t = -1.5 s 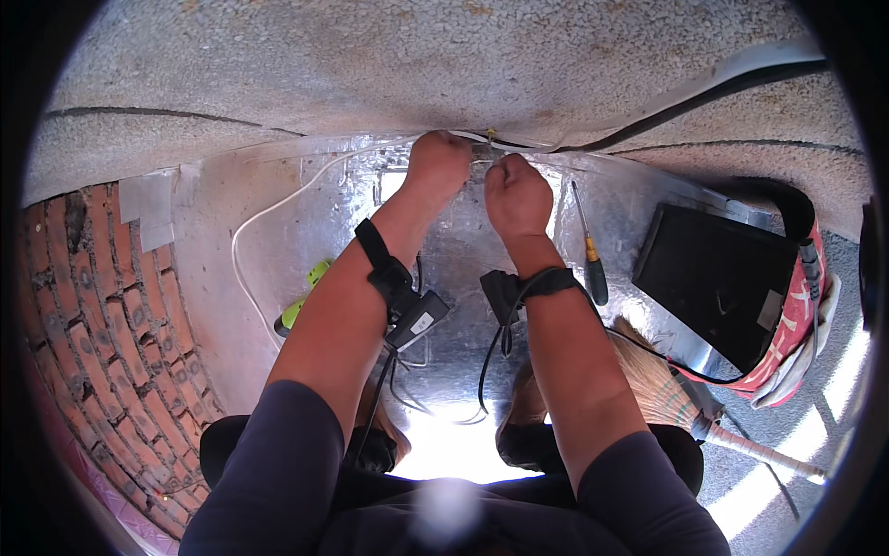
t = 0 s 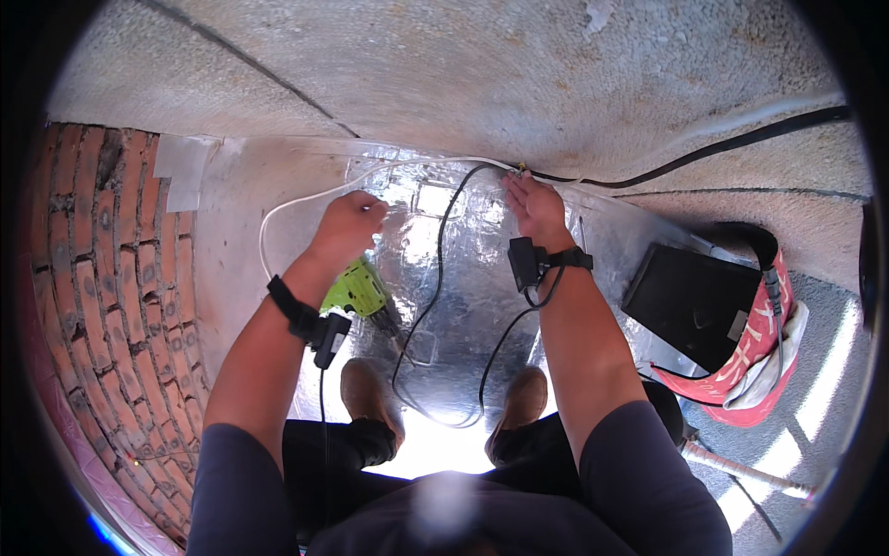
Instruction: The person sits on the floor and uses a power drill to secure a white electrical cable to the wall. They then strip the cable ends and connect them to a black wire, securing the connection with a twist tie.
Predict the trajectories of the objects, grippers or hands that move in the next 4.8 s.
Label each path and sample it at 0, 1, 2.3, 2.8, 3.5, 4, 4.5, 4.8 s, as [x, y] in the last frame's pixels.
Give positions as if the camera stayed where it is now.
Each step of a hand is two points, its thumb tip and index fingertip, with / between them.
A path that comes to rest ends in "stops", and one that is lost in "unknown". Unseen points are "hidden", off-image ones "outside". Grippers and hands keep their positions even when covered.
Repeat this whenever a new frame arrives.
rusty metal pliers: hidden hidden [382, 328] [453, 215] [463, 183] [476, 193] [458, 193] [464, 180]
white electrical cable: [549, 179] [549, 179] [561, 158] [560, 164] [555, 164] [549, 162] stops
black electrical cable: [569, 181] [569, 181] [586, 165] [584, 170] [588, 170] [581, 169] [573, 168] [569, 166]
right hand: [526, 173]/[516, 174] [545, 151]/[537, 150] [493, 177]/[498, 174] [503, 175]/[497, 167] [511, 159]/[505, 164] stops

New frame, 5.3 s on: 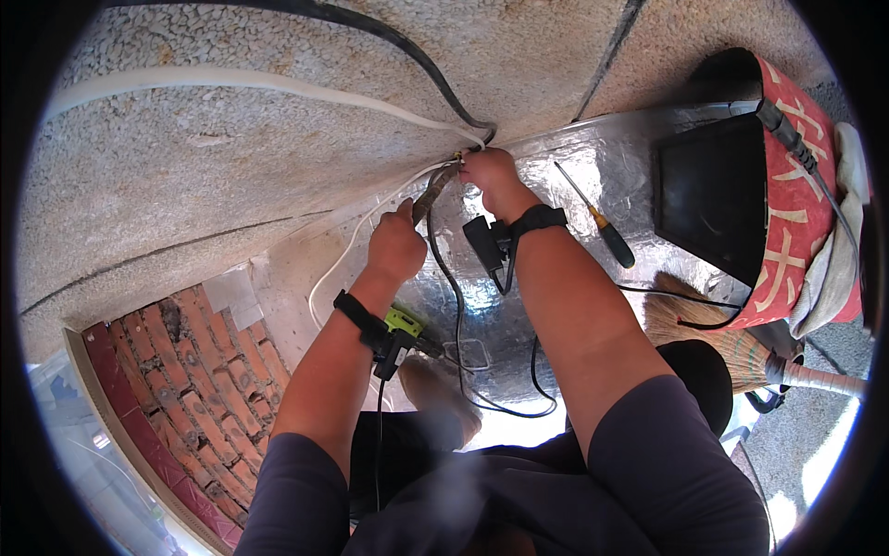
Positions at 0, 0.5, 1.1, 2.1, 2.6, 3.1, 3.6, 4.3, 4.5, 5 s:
left hand: [406, 233]/[405, 201] [408, 228]/[399, 214] [393, 216]/[388, 205] [405, 218]/[399, 213] [404, 224]/[392, 211] [392, 213]/[387, 203] [404, 216]/[393, 204] [399, 226]/[387, 203] [404, 229]/[390, 205] [409, 231]/[406, 210]
right hand: [458, 150]/[458, 160] [458, 151]/[457, 161] [456, 154]/[455, 163] [461, 150]/[459, 158] [460, 152]/[458, 161] [455, 171]/[452, 177] [415, 177]/[414, 188] [425, 173]/[418, 178] stops

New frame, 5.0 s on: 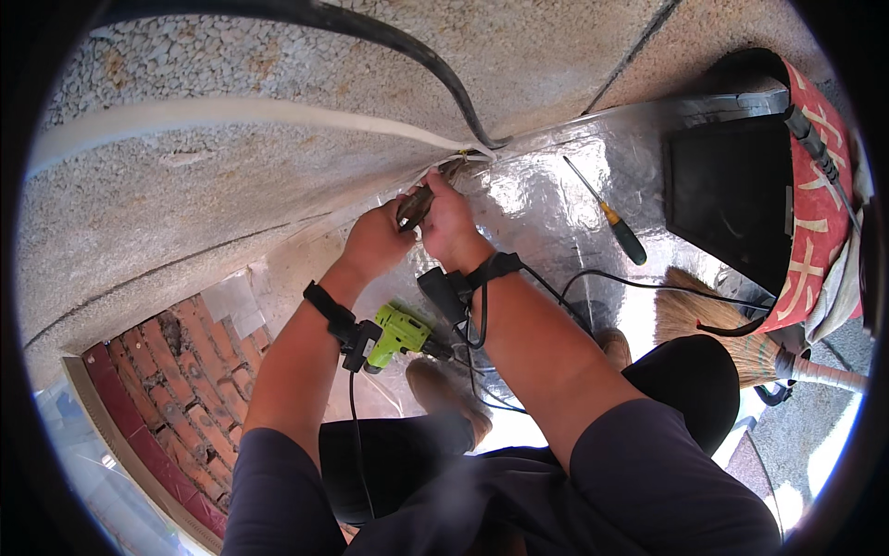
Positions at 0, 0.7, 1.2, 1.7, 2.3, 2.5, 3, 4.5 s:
rusty metal pliers: [420, 202] [428, 203] [437, 195] [438, 200] [444, 203] [445, 201] [442, 199] [385, 257]
black electrical cable: [499, 145] [499, 145] [503, 136] [503, 132] [500, 125] [500, 125] [495, 126] [473, 133]
left hand: [414, 232]/[409, 210] [417, 235]/[405, 229] [423, 236]/[402, 225] [443, 240]/[430, 224] [447, 236]/[438, 218] [448, 236]/[446, 219] [438, 235]/[428, 213] [370, 281]/[372, 273]
right hand: [429, 170]/[422, 179] [446, 187]/[445, 207] [469, 153]/[468, 158] [469, 155]/[466, 157] [470, 151]/[468, 159] [469, 151]/[467, 158] [465, 152]/[464, 156] [501, 130]/[521, 143]

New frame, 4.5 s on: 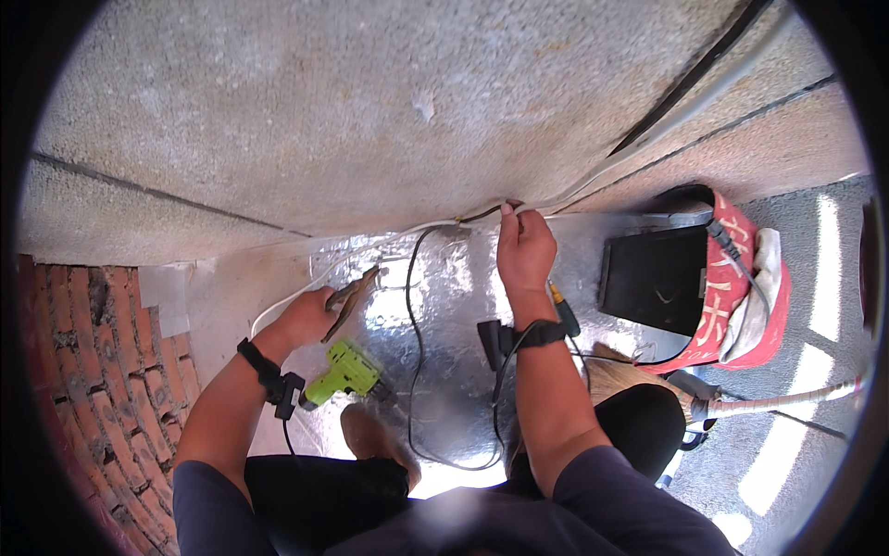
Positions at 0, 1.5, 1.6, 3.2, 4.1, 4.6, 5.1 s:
rusty metal pliers: [353, 295] [374, 296] [371, 297] [370, 300] [231, 340] [221, 446] [220, 527]
white electrical cable: [525, 207] [503, 169] [507, 164] [503, 214] [500, 214] [454, 229] [454, 229]
black electrical cable: [508, 203] [515, 170] [515, 170] [531, 222] [520, 211] [468, 228] [468, 228]
left hand: [334, 314]/[335, 307] [368, 303]/[361, 304] [366, 306]/[358, 305] [354, 316]/[354, 312] [231, 354]/[227, 361] [217, 459]/[215, 464] [219, 542]/[207, 529]
right hand: [505, 209]/[513, 223] [506, 192]/[511, 182] [510, 192]/[510, 184] [496, 220]/[497, 223] [491, 214]/[487, 225] [443, 248]/[434, 277] [436, 321]/[440, 306]

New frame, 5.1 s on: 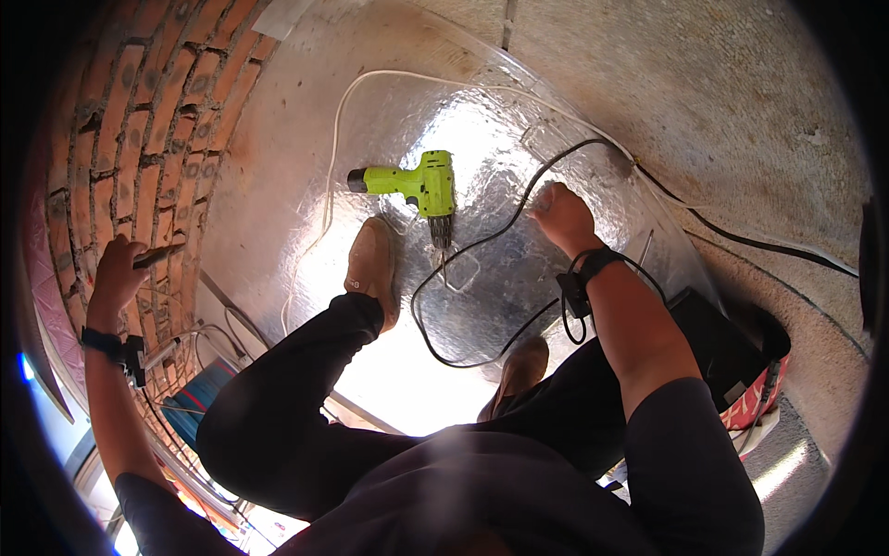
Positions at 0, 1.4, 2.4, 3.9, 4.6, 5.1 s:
rusty metal pliers: [157, 256] [327, 289] [317, 294] stops
thin metal tie wire: hidden [548, 204] [489, 171] [439, 173] [455, 154] [473, 146]
left hand: [143, 273]/[141, 252] [320, 312]/[309, 303] [292, 211]/[298, 202] [420, 189]/[422, 195] [435, 230]/[419, 240] [421, 187]/[419, 202]
right hand: [534, 212]/[548, 204] [542, 207]/[545, 212] [519, 137]/[510, 136] [486, 132]/[468, 133] [474, 131]/[449, 133] [525, 96]/[498, 93]

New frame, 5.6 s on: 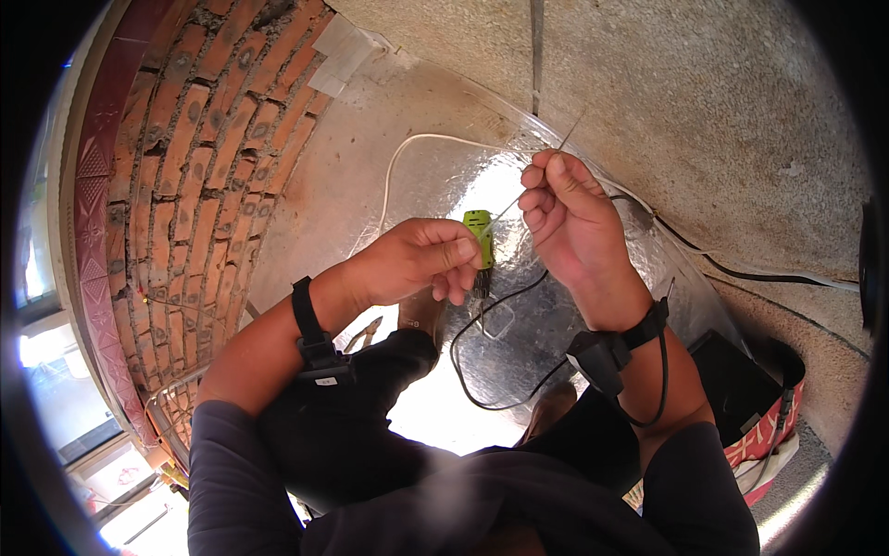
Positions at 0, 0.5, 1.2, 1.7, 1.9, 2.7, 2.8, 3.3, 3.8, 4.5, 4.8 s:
thin metal tie wire: [513, 204] [513, 206] [482, 232] [478, 255] [489, 257] hidden hidden hidden hidden hidden hidden
left hand: [472, 242]/[475, 269] [476, 245]/[465, 258] [453, 253]/[454, 260] [438, 271]/[436, 277] [432, 274]/[431, 275] [418, 268]/[421, 264] [417, 269]/[421, 265] [415, 269]/[419, 265] [413, 270]/[420, 264] [410, 268]/[414, 263] [409, 270]/[412, 265]
right hand: [562, 161]/[542, 159] [563, 158]/[545, 158] [512, 209]/[495, 210] [500, 240]/[490, 246] [510, 242]/[501, 249] [604, 245]/[607, 238] [604, 243]/[609, 234] [569, 270]/[572, 265] [579, 298]/[584, 295] [614, 251]/[619, 254] [648, 221]/[640, 219]

